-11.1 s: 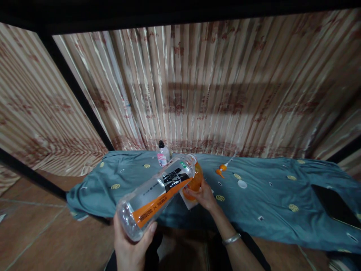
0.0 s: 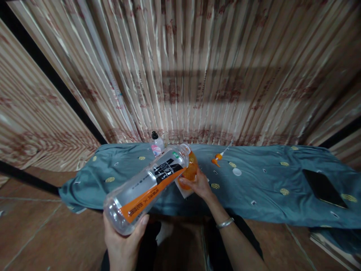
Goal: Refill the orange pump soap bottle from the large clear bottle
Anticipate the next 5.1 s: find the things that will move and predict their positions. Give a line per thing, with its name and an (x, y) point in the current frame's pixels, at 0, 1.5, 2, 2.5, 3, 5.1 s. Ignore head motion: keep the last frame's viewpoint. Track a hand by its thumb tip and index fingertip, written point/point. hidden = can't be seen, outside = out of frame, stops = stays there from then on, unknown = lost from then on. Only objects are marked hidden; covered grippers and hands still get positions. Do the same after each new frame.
large clear bottle with orange and black label: (148, 188) hidden (158, 186) (161, 182) (154, 174) (151, 168)

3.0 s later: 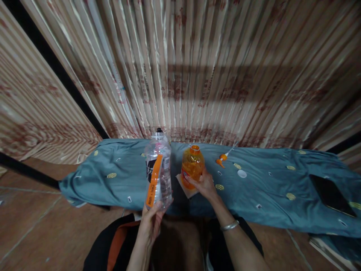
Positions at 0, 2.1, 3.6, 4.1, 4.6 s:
large clear bottle with orange and black label: (159, 172) (155, 166) stops
orange pump head with white tube: (223, 157) (223, 157) (304, 141) (329, 143) (205, 144)
left hand: (159, 198)/(156, 186) (177, 197)/(171, 183) (196, 181)/(188, 166) (198, 180)/(189, 164) (200, 179)/(191, 164)
right hand: (185, 176)/(192, 165) (188, 177)/(192, 164) (291, 143)/(290, 134) (324, 140)/(306, 132) (195, 152)/(202, 148)

